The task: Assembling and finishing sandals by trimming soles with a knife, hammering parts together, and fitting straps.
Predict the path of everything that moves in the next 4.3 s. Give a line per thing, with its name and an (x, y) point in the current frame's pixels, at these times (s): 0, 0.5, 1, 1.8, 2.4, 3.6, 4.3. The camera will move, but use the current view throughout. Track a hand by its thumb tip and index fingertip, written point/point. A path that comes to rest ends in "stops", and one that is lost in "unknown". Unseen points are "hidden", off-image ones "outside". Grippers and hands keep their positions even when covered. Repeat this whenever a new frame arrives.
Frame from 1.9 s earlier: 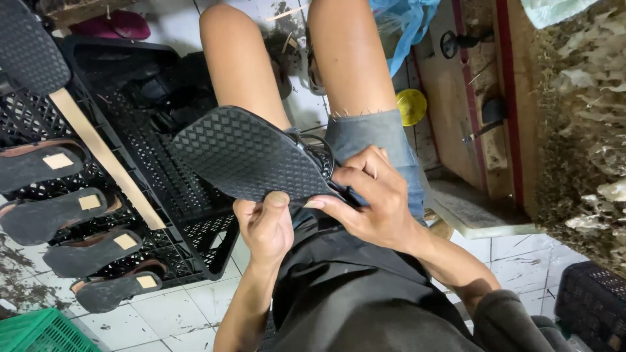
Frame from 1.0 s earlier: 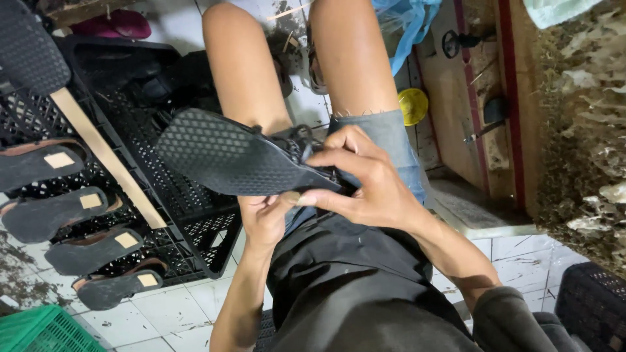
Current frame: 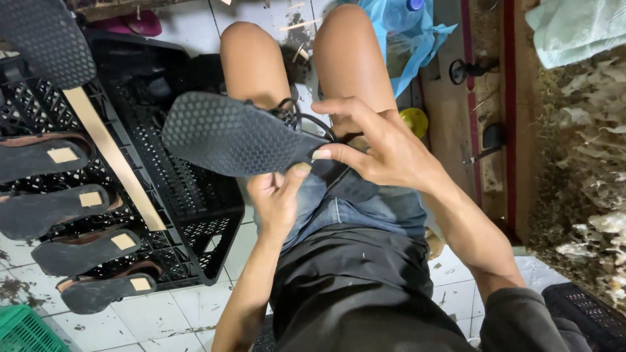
black strappy block-heel sandal: (262, 142) (298, 109) (314, 103) (302, 103) (251, 122) (284, 108) (369, 88)
left hand: (304, 165)/(277, 195) (308, 115)/(313, 109) (329, 112)/(318, 106) (326, 113)/(341, 106) (318, 116)/(332, 113) (306, 116)/(318, 117) (375, 196)/(327, 147)
right hand: (322, 157)/(318, 108) (330, 129)/(337, 93) (344, 137)/(353, 95) (354, 132)/(353, 102) (342, 135)/(336, 107) (340, 120)/(348, 125) (374, 136)/(380, 143)

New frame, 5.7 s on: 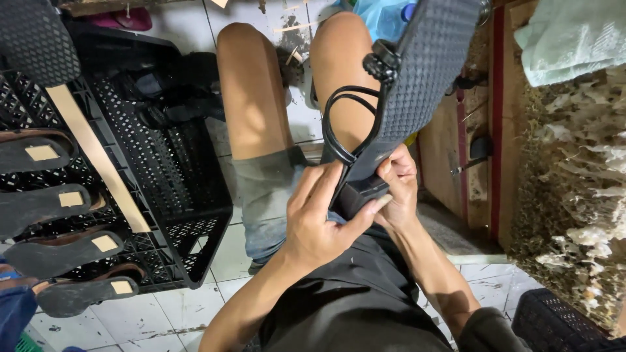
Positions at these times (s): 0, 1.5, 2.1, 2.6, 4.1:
black strappy block-heel sandal: (401, 108) (312, 163) (329, 193) (314, 185) (327, 190)
left hand: (375, 198)/(345, 159) (316, 174)/(311, 182) (346, 227)/(333, 211) (327, 223)/(322, 213) (315, 196)/(310, 209)
right hand: (386, 161)/(383, 163) (330, 191)/(350, 192) (342, 154)/(354, 145) (333, 217)/(349, 183) (334, 203)/(344, 177)

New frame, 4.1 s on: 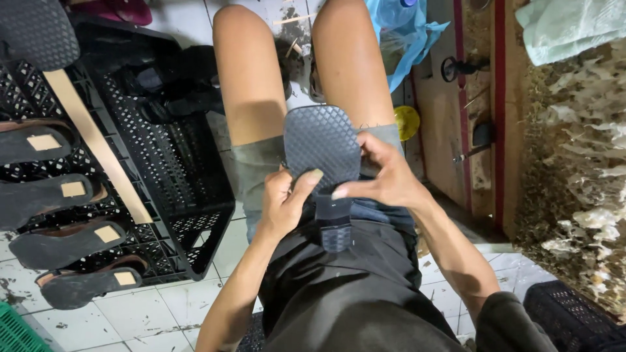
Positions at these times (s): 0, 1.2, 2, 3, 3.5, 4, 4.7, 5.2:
black strappy block-heel sandal: (326, 171) (307, 154) (313, 149) (319, 152) (321, 148) (321, 165) (319, 196) (327, 218)
rusty metal cobbler's hammer: hidden outside (383, 105) (401, 137) (400, 113) (428, 131) (455, 197) (440, 194)
left hand: (314, 178)/(309, 192) (304, 121)/(294, 77) (312, 146)/(296, 77) (325, 152)/(302, 79) (331, 155)/(305, 76) (332, 146)/(319, 109) (335, 221)/(329, 178) (338, 235)/(339, 209)
right hand: (332, 183)/(342, 157) outside (350, 121)/(347, 105) (366, 143)/(366, 130) (362, 130)/(360, 112) (378, 151)/(378, 128) (395, 221)/(398, 203) (394, 226)/(383, 202)

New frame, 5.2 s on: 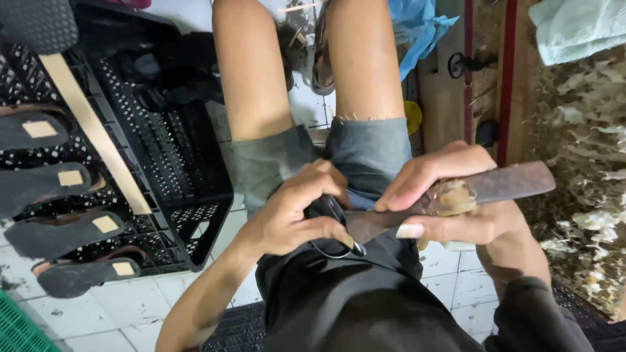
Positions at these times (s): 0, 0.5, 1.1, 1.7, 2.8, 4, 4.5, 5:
black strappy block-heel sandal: (333, 217) (341, 210) (337, 155) (321, 129) (314, 137) (314, 140) (329, 144) (319, 146)
rusty metal cobbler's hammer: (450, 198) (450, 170) (411, 235) (466, 247) (414, 182) (407, 184) (393, 206) (368, 215)
left hand: (343, 235)/(344, 208) (349, 219)/(349, 199) (327, 200)/(291, 182) (360, 214)/(337, 144) (338, 209)/(318, 144) (337, 205)/(319, 166) (260, 160)/(259, 155) (338, 185)/(328, 169)
right hand: (401, 228)/(391, 204) (406, 203)/(398, 181) (368, 212)/(389, 200) (420, 243)/(425, 225) (376, 196)/(374, 181) (367, 193)/(369, 178) (361, 200)/(368, 189) (348, 195)/(357, 204)

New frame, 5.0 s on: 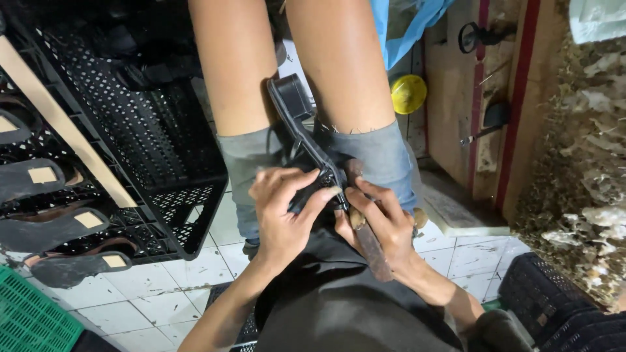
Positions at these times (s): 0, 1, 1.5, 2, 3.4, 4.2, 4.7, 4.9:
rusty metal cobbler's hammer: (362, 225) (353, 216) (402, 167) (379, 150) (400, 173) (396, 147) (381, 149) (383, 153)
left hand: (331, 190)/(319, 173) (326, 195)/(316, 175) (308, 185)/(301, 174) (313, 184)/(296, 165) (319, 198)/(280, 100) (323, 190)/(284, 97) (322, 188)/(289, 100) (320, 179)/(278, 94)
right hand: (341, 203)/(351, 212) (330, 217)/(331, 190) (372, 179)/(369, 163) (342, 177)/(338, 160) (366, 190)/(360, 173) (358, 171)/(353, 152) (340, 159)/(339, 145) (339, 168)/(342, 141)

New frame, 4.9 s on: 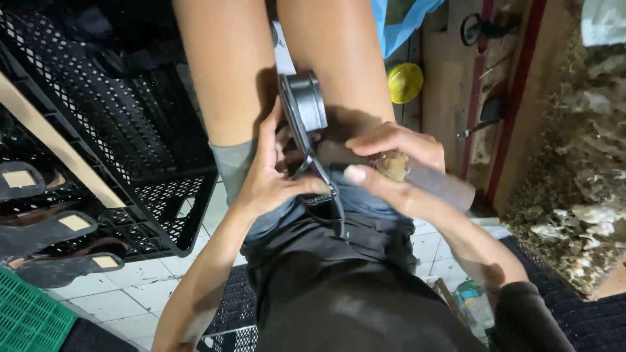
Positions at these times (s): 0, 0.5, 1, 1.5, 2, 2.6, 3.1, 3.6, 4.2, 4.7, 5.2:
black strappy block-heel sandal: (313, 156) (323, 156) (325, 159) (323, 154) (319, 157) (320, 153) (324, 153) (322, 180) (326, 202) (332, 217) (325, 225)
rusty metal cobbler's hammer: (393, 167) (371, 216) (415, 171) (410, 150) (405, 141) (425, 171) (420, 112) (535, 182) (535, 274) (567, 277) (480, 263)
left hand: (324, 188)/(281, 98) (345, 196)/(288, 87) (320, 177)/(306, 84) (313, 176)/(305, 79) (318, 162)/(311, 86) (310, 121)/(315, 81) (313, 106)/(315, 79) (347, 193)/(323, 124) (350, 221)/(346, 152) (381, 228)/(345, 175) (317, 159)/(359, 160)
right hand: (347, 182)/(351, 154) (343, 205)/(353, 188) (373, 177)/(375, 163) (363, 165)/(363, 149) (359, 164)/(357, 146) (382, 173)/(379, 148) (365, 108)/(364, 97) (429, 200)/(427, 185) (416, 282)/(413, 243) (443, 270)/(445, 232) (409, 253)/(420, 231)

